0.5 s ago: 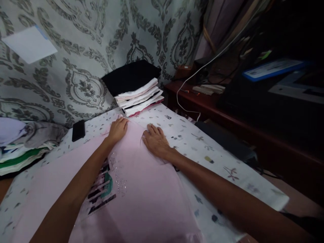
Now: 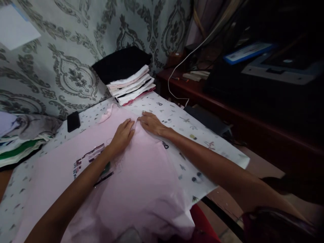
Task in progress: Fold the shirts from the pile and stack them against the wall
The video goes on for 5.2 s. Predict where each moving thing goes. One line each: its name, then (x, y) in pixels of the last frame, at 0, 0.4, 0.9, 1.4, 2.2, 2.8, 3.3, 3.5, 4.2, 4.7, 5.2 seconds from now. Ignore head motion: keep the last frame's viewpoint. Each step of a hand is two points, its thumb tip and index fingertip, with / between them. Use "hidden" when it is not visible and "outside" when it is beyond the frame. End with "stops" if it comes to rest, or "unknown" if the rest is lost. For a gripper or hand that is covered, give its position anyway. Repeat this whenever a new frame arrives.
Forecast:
pink printed T-shirt: (105, 171) (101, 172) (97, 177) (88, 186) (97, 179) (106, 169) (109, 168) (101, 172) (95, 190) (98, 188) (107, 182)
left hand: (134, 130)/(134, 122) (148, 141)/(145, 130) (164, 164)/(170, 158) outside/(179, 208) (69, 179)/(67, 167) (43, 166)/(41, 162) (40, 161)/(47, 158) (34, 163)/(37, 164) (31, 201)/(43, 195) (38, 189)/(47, 183) (53, 183)/(58, 172)
right hand: (141, 122)/(137, 121) (160, 146)/(153, 138) (190, 219)/(189, 212) outside/(184, 241) (102, 164)/(101, 152) (109, 119)/(106, 117) unknown

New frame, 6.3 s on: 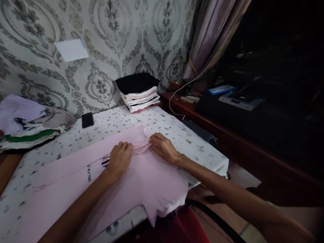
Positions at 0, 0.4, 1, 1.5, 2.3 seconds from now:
pink printed T-shirt: (105, 180) (106, 180) (110, 183) (107, 182) (106, 188)
left hand: (128, 150)/(131, 152) (132, 153)/(131, 152) (123, 165)/(127, 158) (121, 157)/(126, 152) (121, 169)/(125, 167)
right hand: (152, 144)/(148, 145) (153, 152)/(149, 153) (135, 141)/(133, 133) (135, 141)/(133, 134) (135, 144)/(132, 137)

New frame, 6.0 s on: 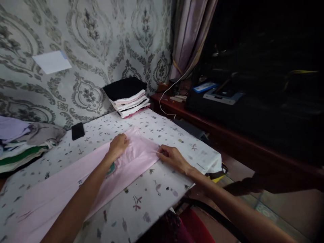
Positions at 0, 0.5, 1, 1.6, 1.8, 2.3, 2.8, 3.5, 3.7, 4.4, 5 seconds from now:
pink printed T-shirt: (99, 175) (100, 172) (103, 171) (103, 169) (103, 170) (102, 171) (98, 174) (98, 174) (98, 173) (100, 173) (98, 174)
left hand: (127, 141)/(126, 141) (124, 133)/(122, 135) (127, 133)/(127, 135) (131, 138)/(128, 137) (132, 132)/(129, 130) (131, 132)/(130, 132) (121, 148)/(122, 139) (115, 151)/(110, 152) (112, 154)/(108, 155) (129, 147)/(129, 139) (130, 149)/(131, 141)
right hand: (157, 153)/(159, 156) (158, 152)/(155, 148) (160, 151)/(155, 145) (161, 152)/(155, 146) (160, 151)/(155, 145) (147, 149)/(142, 147) (130, 146)/(129, 146) (125, 152)/(126, 143) (125, 152)/(127, 144) (138, 142)/(133, 141) (162, 151)/(159, 152)

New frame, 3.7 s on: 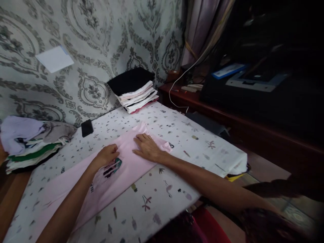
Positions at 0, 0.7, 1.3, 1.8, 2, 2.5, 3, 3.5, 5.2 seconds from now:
pink printed T-shirt: (106, 172) (108, 172) (106, 173) (105, 173) (107, 173) (103, 177) (101, 178) (100, 176) (109, 171)
left hand: (119, 153)/(116, 154) (137, 145)/(136, 137) (138, 147)/(138, 138) (150, 134)/(147, 126) (145, 139)/(145, 129) (51, 215)/(55, 212) (35, 222)/(34, 229) (36, 226)/(37, 215) (49, 187)/(46, 187)
right hand: (132, 151)/(134, 142) (146, 140)/(140, 139) (172, 149)/(169, 150) (172, 150)/(171, 152) (171, 151)/(171, 152) (137, 152)/(135, 150) (116, 154)/(117, 154) (114, 152)/(115, 150) outside

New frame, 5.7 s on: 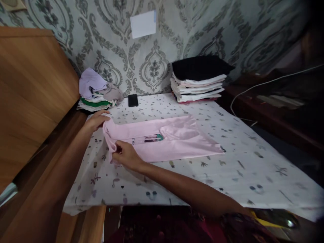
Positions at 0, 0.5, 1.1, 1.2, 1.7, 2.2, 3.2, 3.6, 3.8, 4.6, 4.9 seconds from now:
pink printed T-shirt: (152, 139) (168, 139) (166, 140) (167, 140) (168, 140) (167, 139) (165, 138) (166, 138) (168, 137) (167, 140) (166, 141)
left hand: (111, 119)/(110, 115) (153, 121)/(148, 121) (147, 120)/(148, 119) (149, 121)/(149, 120) (155, 121)/(153, 122) (155, 134)/(154, 126) (142, 134)/(137, 126) (159, 160)/(159, 145) (160, 160)/(160, 145) (133, 126)/(131, 120) (129, 130)/(125, 124)
right hand: (113, 154)/(115, 153) (157, 153)/(156, 150) (158, 143)/(157, 145) (161, 144)/(159, 145) (165, 153)/(158, 145) (165, 152)/(159, 145) (166, 151)/(161, 143) (168, 139)/(162, 136) (152, 134)/(150, 125) (148, 131)/(151, 123) (148, 131)/(151, 123)

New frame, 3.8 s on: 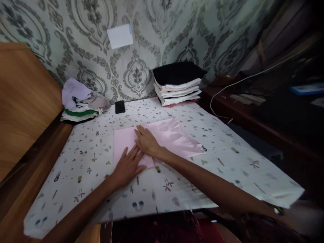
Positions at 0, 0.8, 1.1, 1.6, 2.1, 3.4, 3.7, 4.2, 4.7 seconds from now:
pink printed T-shirt: (152, 142) (153, 144) (152, 146) (157, 143) (167, 139) (177, 141) (171, 142) stops
left hand: (146, 166)/(146, 150) (119, 133)/(117, 127) (114, 138)/(110, 132) (134, 135)/(129, 128) (183, 133)/(178, 123) (167, 120)/(168, 116) (153, 121)/(151, 123) (153, 119)/(152, 122) (167, 159)/(165, 158)
right hand: (137, 140)/(135, 131) (133, 137)/(136, 128) (133, 137)/(137, 128) (148, 120)/(141, 120) (183, 120)/(169, 117) (185, 119)/(181, 118) (167, 127)/(166, 123) stops

